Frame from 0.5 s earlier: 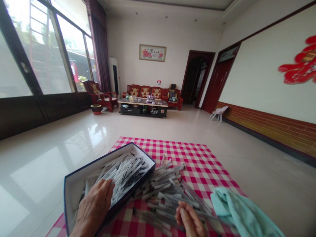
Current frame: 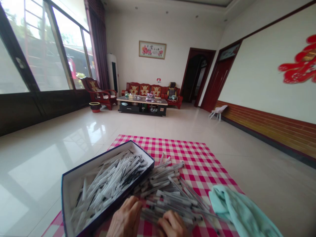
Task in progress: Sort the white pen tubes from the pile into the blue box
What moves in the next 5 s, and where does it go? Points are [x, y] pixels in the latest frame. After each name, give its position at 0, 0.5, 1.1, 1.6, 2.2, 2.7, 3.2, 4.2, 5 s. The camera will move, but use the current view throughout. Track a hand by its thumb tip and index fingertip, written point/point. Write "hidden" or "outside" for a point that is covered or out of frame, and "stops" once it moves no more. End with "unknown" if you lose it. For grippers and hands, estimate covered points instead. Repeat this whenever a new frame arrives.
left hand: [139, 207]/[143, 210] [138, 214]/[143, 217] [163, 209]/[165, 208] [157, 201]/[161, 202] [154, 203]/[157, 204] [153, 204]/[156, 205] [153, 204]/[156, 205] [122, 179]/[122, 172] [149, 195]/[150, 201]

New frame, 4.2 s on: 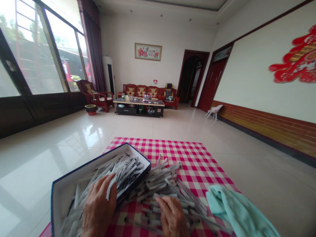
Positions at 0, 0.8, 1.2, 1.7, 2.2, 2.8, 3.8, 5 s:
white pen tube: hidden hidden hidden hidden [175, 197] [169, 200] [172, 201] [172, 201]
left hand: [116, 184]/[117, 176] [145, 200]/[145, 206] [101, 180]/[101, 179] [108, 182]/[109, 175] [156, 212]/[158, 203] [154, 212]/[158, 205] [157, 215]/[159, 213] [156, 209]/[155, 228]
right hand: [164, 210]/[155, 198] [165, 209]/[157, 198] [166, 209]/[159, 196] [167, 207]/[159, 197] [183, 191]/[182, 184] [165, 197]/[163, 205] [167, 198]/[165, 212] [166, 200]/[164, 214]

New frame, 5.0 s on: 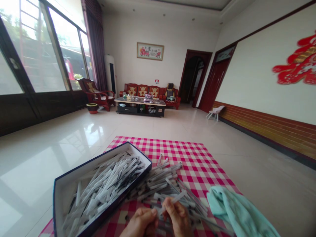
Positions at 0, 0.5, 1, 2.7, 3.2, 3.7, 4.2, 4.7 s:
white pen tube: [173, 201] [172, 201] [174, 200] [180, 198] [171, 203] [131, 190] [99, 180] [99, 180]
left hand: [156, 208]/[156, 228] [158, 216]/[157, 225] [161, 210]/[160, 220] [160, 205]/[160, 221] [162, 215]/[162, 220] [105, 179]/[102, 174] [128, 215]/[134, 213] [131, 215]/[138, 212]
right hand: [167, 200]/[165, 214] [168, 198]/[165, 211] [170, 198]/[168, 212] [180, 192]/[178, 208] [165, 202]/[162, 211] [169, 198]/[167, 196] [153, 231]/[148, 227] [145, 222]/[149, 222]

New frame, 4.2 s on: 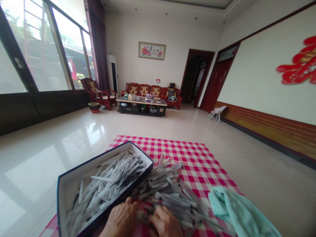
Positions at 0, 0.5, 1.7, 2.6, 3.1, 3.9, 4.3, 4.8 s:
left hand: [130, 213]/[136, 211] [133, 213]/[140, 211] [153, 201]/[155, 204] [151, 201]/[153, 205] [151, 202]/[152, 206] [150, 202]/[151, 211] [151, 204]/[153, 207] [143, 196]/[145, 191]
right hand: [154, 230]/[149, 226] [146, 221]/[150, 220] [163, 205]/[157, 199] stops

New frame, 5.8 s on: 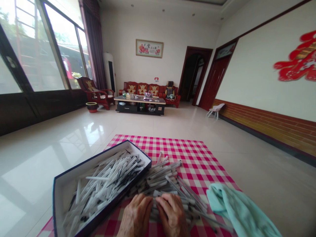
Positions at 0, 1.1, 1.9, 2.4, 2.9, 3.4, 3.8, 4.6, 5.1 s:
white pen tube: hidden hidden [175, 196] [169, 197] [170, 198] [185, 190] [169, 199] hidden hidden
left hand: [150, 203]/[154, 204] [98, 176]/[97, 175] [160, 218]/[160, 197] [154, 205]/[157, 202] [154, 207]/[157, 203] [153, 200]/[154, 214] [159, 207]/[161, 217] [104, 176]/[101, 170] [141, 212]/[145, 216]
right hand: [161, 203]/[156, 198] [163, 203]/[159, 198] [182, 193]/[179, 185] [169, 198]/[165, 194] [165, 197]/[162, 202] [182, 189]/[178, 194] [161, 205]/[159, 207] [170, 198]/[164, 197] [160, 212]/[155, 214]

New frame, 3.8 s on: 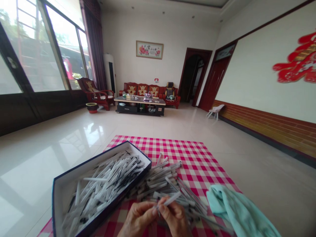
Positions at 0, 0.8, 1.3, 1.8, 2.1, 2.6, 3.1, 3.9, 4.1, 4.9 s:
left hand: [158, 209]/[161, 219] [103, 177]/[101, 171] [140, 214]/[145, 218] [146, 206]/[148, 204] [153, 204]/[156, 205] [154, 210]/[155, 219] [153, 207]/[155, 213] [153, 206]/[154, 212] [151, 201]/[148, 218] [127, 186]/[128, 182]
right hand: [161, 206]/[159, 209] [169, 200]/[164, 198] [160, 213]/[155, 216] [161, 217]/[155, 216] [172, 192]/[169, 191] [169, 196]/[166, 195] [164, 199]/[160, 203] [163, 201]/[162, 199] [163, 202]/[162, 199] unknown

